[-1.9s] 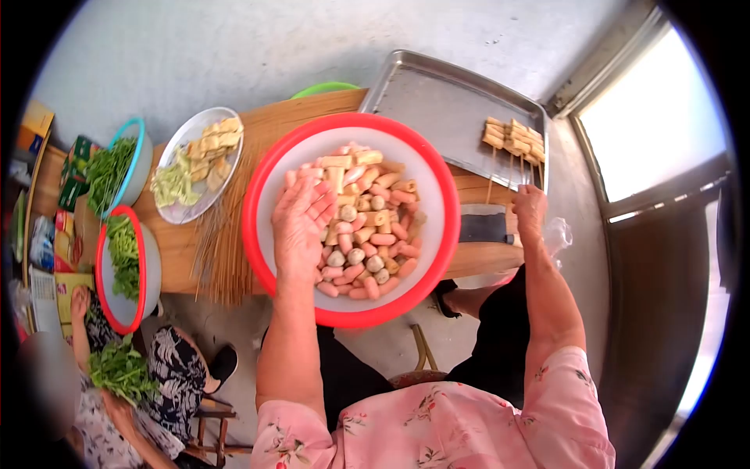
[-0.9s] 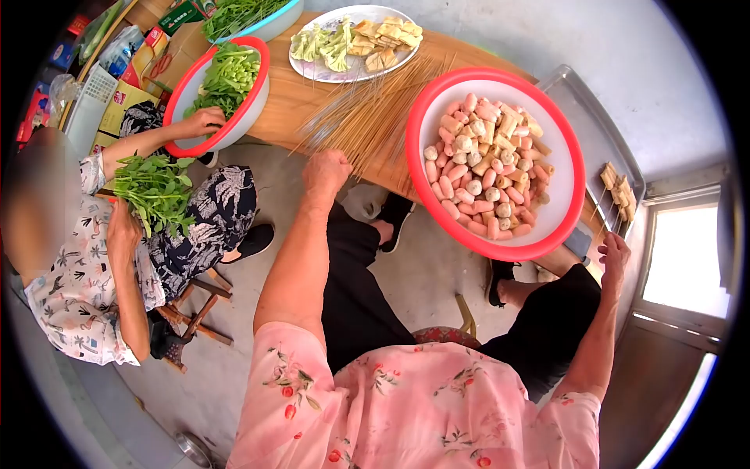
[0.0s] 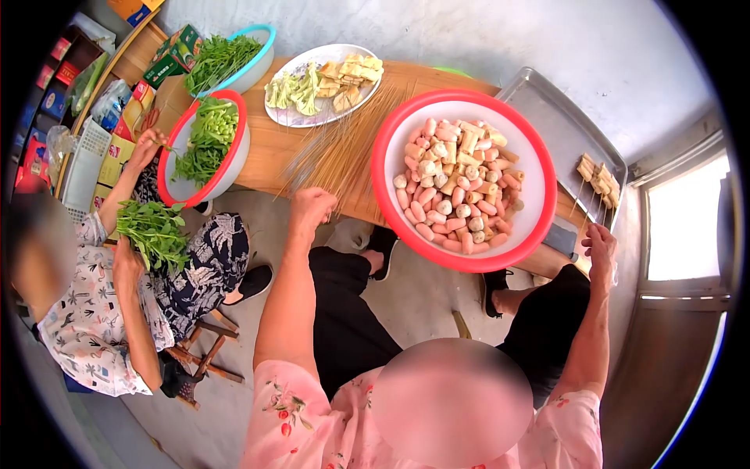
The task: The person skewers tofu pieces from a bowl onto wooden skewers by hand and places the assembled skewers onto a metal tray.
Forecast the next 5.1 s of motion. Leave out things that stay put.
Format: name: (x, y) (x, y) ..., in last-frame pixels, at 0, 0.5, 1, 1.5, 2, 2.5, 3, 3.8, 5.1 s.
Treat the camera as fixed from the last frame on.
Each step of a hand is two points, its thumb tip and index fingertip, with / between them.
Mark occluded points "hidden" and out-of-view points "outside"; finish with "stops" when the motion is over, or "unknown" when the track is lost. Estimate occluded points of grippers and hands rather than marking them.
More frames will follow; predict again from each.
wooden skewer: (337, 170) (465, 274) (616, 242) (615, 253) (606, 245) (595, 237) (562, 289) (526, 308) (502, 296)
yellow tofu roll: hidden hidden hidden hidden hidden hidden (482, 221) (453, 208) (469, 216)
left hand: (333, 197)/(332, 204) (449, 299)/(450, 304) (524, 255)/(519, 255) (497, 230)/(503, 221) (434, 212)/(441, 199) (462, 239)/(474, 229) (478, 216)/(476, 213) (445, 197)/(453, 201) (464, 206)/(467, 209)
right hand: (592, 223)/(588, 225) (548, 227)/(568, 193) (613, 208)/(604, 210) (614, 225)/(603, 221) (602, 215)/(591, 214) (590, 215)/(579, 212) (545, 264)/(541, 256) (517, 288)/(505, 278) (477, 260)/(482, 252)

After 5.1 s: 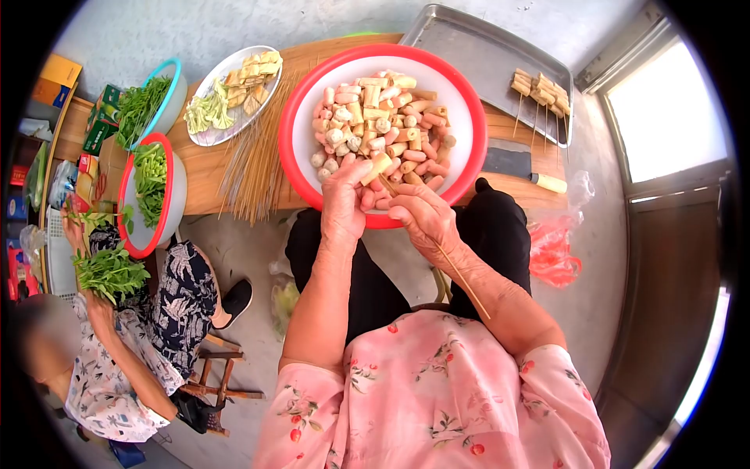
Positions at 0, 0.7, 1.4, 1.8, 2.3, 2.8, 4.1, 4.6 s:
wooden skewer: (436, 243) (440, 235) (463, 208) (480, 193) (471, 216) (444, 230) (440, 239) (440, 239)
yellow tofu roll: (376, 169) (393, 177) (444, 145) (471, 142) (451, 164) (407, 194) (400, 193) (397, 184)
yellow tofu roll: hidden hidden hidden hidden (394, 150) (367, 152) (379, 162) (388, 170)
left hand: (365, 161)/(373, 162) (384, 172)/(389, 174) (391, 158)/(396, 158) (421, 186)/(433, 175) (400, 155)/(398, 148) (361, 148)/(367, 145) (374, 161)/(373, 159) (383, 164)/(381, 161)
right hand: (393, 212)/(397, 202) (414, 206)/(405, 198) (455, 166)/(442, 169) (478, 162)/(465, 163) (464, 189)/(448, 185) (430, 214)/(416, 212) (420, 209)/(406, 213) (413, 200)/(400, 203)

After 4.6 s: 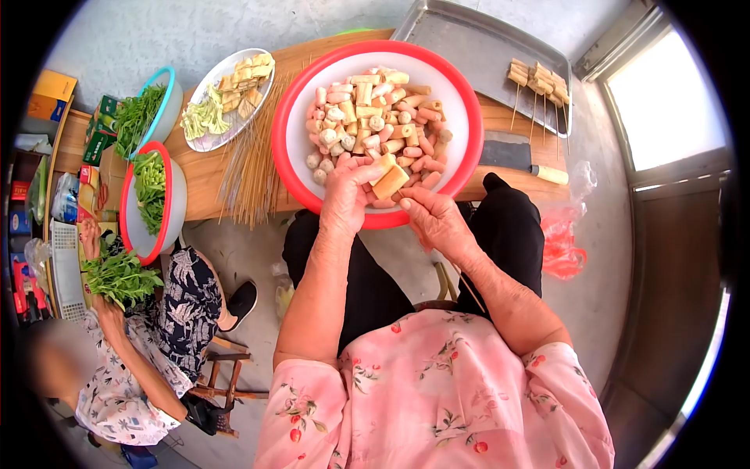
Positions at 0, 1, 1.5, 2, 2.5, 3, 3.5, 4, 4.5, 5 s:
wooden skewer: (436, 238) (494, 209) (498, 201) (503, 204) (463, 223) (437, 242) (436, 244) (432, 239) (426, 233) (422, 236)
yellow tofu roll: (390, 183) (478, 146) (487, 142) (498, 146) (429, 183) (400, 205) (398, 206) (396, 201) (389, 192) (385, 192)
yellow tofu roll: (381, 169) (473, 130) (483, 124) (496, 130) (416, 167) (386, 191) (385, 192) (384, 187) (378, 179) (375, 178)
yellow tofu roll: hidden hidden hidden hidden (375, 140) (354, 160) (356, 159) (368, 163) stops
left hand: (375, 163)/(373, 160) (400, 174)/(399, 170) (403, 141)/(406, 128) (401, 130)/(403, 121) (364, 142)/(361, 134) (346, 158)/(346, 153) (347, 159)/(349, 152) (362, 165)/(364, 156) (358, 155)/(360, 150) (366, 154)/(368, 150)
right hand: (407, 199)/(394, 203) (486, 155)/(471, 167) (495, 154)/(478, 164) (504, 156)/(486, 164) (441, 196)/(429, 211) (410, 213)/(405, 229) (410, 214)/(403, 228) (407, 209)/(400, 225) (405, 217)/(400, 218) (399, 209)/(395, 209)

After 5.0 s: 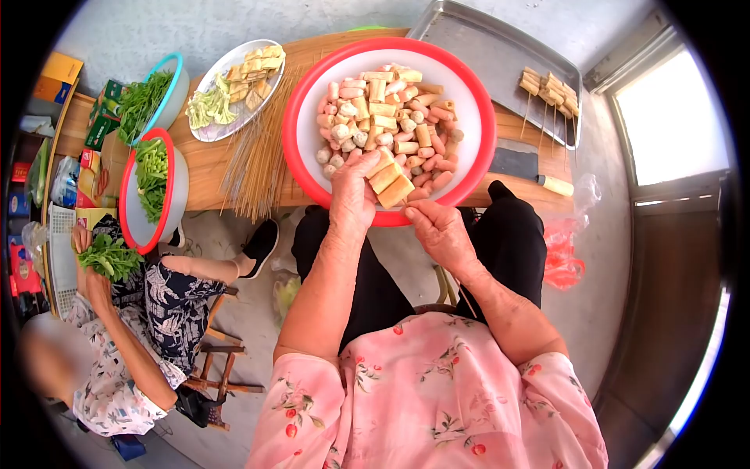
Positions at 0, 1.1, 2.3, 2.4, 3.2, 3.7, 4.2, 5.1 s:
wooden skewer: (430, 238) (478, 215) (457, 243) (454, 239) (428, 214) (490, 174) (546, 109) hidden
yellow tofu roll: (395, 191) (465, 172) (429, 203) (426, 200) (406, 181) (449, 109) (547, 83) hidden
yellow tofu roll: (386, 177) (462, 155) (419, 187) (416, 185) (395, 166) (438, 91) (546, 74) hidden
yellow tofu roll: (379, 163) (459, 138) (408, 173) (406, 170) (386, 153) (430, 73) (546, 67) hidden
yellow tofu roll: hidden hidden (383, 144) (383, 143) (376, 141) (416, 59) (544, 61) hidden
left hand: (378, 152)/(380, 148) (408, 169)/(410, 150) (370, 140)/(375, 141) (372, 141)/(377, 141) (367, 137)/(373, 135) (347, 108)/(359, 111) (368, 102)/(373, 103) (240, 153)/(246, 153)
right hand: (409, 210)/(404, 209) (469, 183)/(456, 191) (440, 214)/(427, 223) unknown

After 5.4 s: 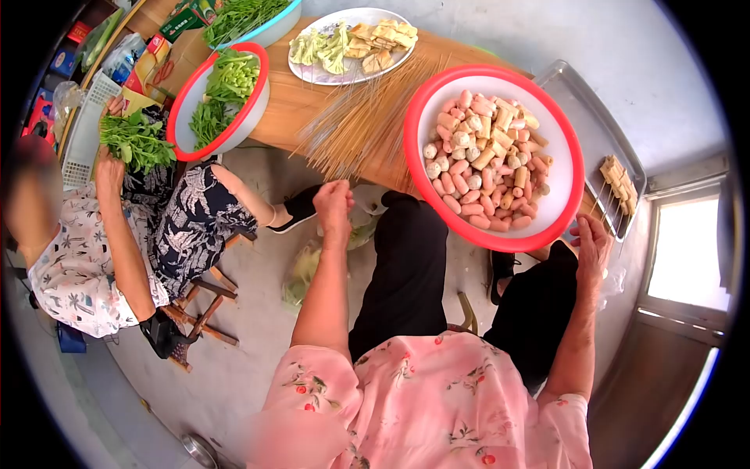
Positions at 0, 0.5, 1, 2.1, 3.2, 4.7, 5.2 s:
wooden skewer: hidden hidden (375, 149) (621, 182) (600, 158) (591, 168) (600, 168)
yellow tofu roll: hidden hidden hidden hidden (507, 100) (522, 111) (555, 120)
left hand: (346, 177)/(346, 182) (392, 184)/(387, 197) (349, 216)/(351, 218) (523, 169)/(516, 171) (503, 96)/(502, 94) (520, 107)/(518, 103) (546, 112)/(552, 121)
right hand: (583, 217)/(577, 213) (579, 218)/(574, 214) (580, 219)/(574, 215) (617, 132)/(597, 126) (592, 128)/(570, 131) (573, 127)/(555, 134) (584, 127)/(562, 133)

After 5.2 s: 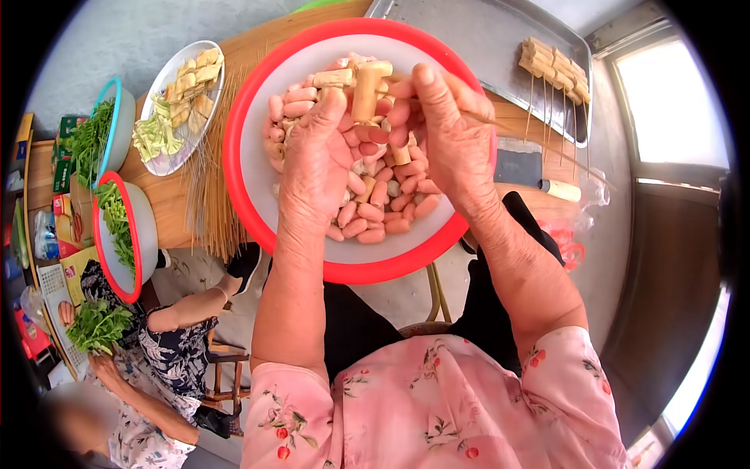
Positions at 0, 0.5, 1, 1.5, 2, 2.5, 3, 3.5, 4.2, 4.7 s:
wooden skewer: (492, 124) (525, 99) (503, 104) (476, 107) (483, 117) (508, 105) (546, 104) (561, 108) (534, 104) (509, 107)
yellow tofu roll: (367, 93) (428, 54) (397, 78) (374, 88) (364, 96) (412, 78) (461, 58) (477, 59) (450, 78) (423, 90)
yellow tofu roll: hidden hidden (323, 88) (309, 88) (342, 93) (390, 72) (440, 50) (457, 50) (425, 70) (396, 86)
yellow tofu roll: hidden hidden hidden hidden hidden hidden hidden hidden (362, 101) (321, 88)
left hand: (343, 90)/(371, 88) (404, 155)/(417, 129) (309, 84)/(323, 84) (293, 86)/(299, 91) (336, 86)/(334, 81) (364, 94)/(384, 104) (420, 159)/(427, 161) (429, 164)/(430, 163) (360, 104)/(362, 91) (312, 90)/(315, 81)
right hand: (424, 69)/(398, 96) (495, 43)/(457, 62) (470, 52)/(436, 80) (439, 60)/(412, 93) (429, 70)/(400, 97) (461, 49)/(428, 74) (512, 44)/(476, 58) (527, 45)/(490, 60) (508, 54)/(469, 74) (473, 59)/(441, 87)

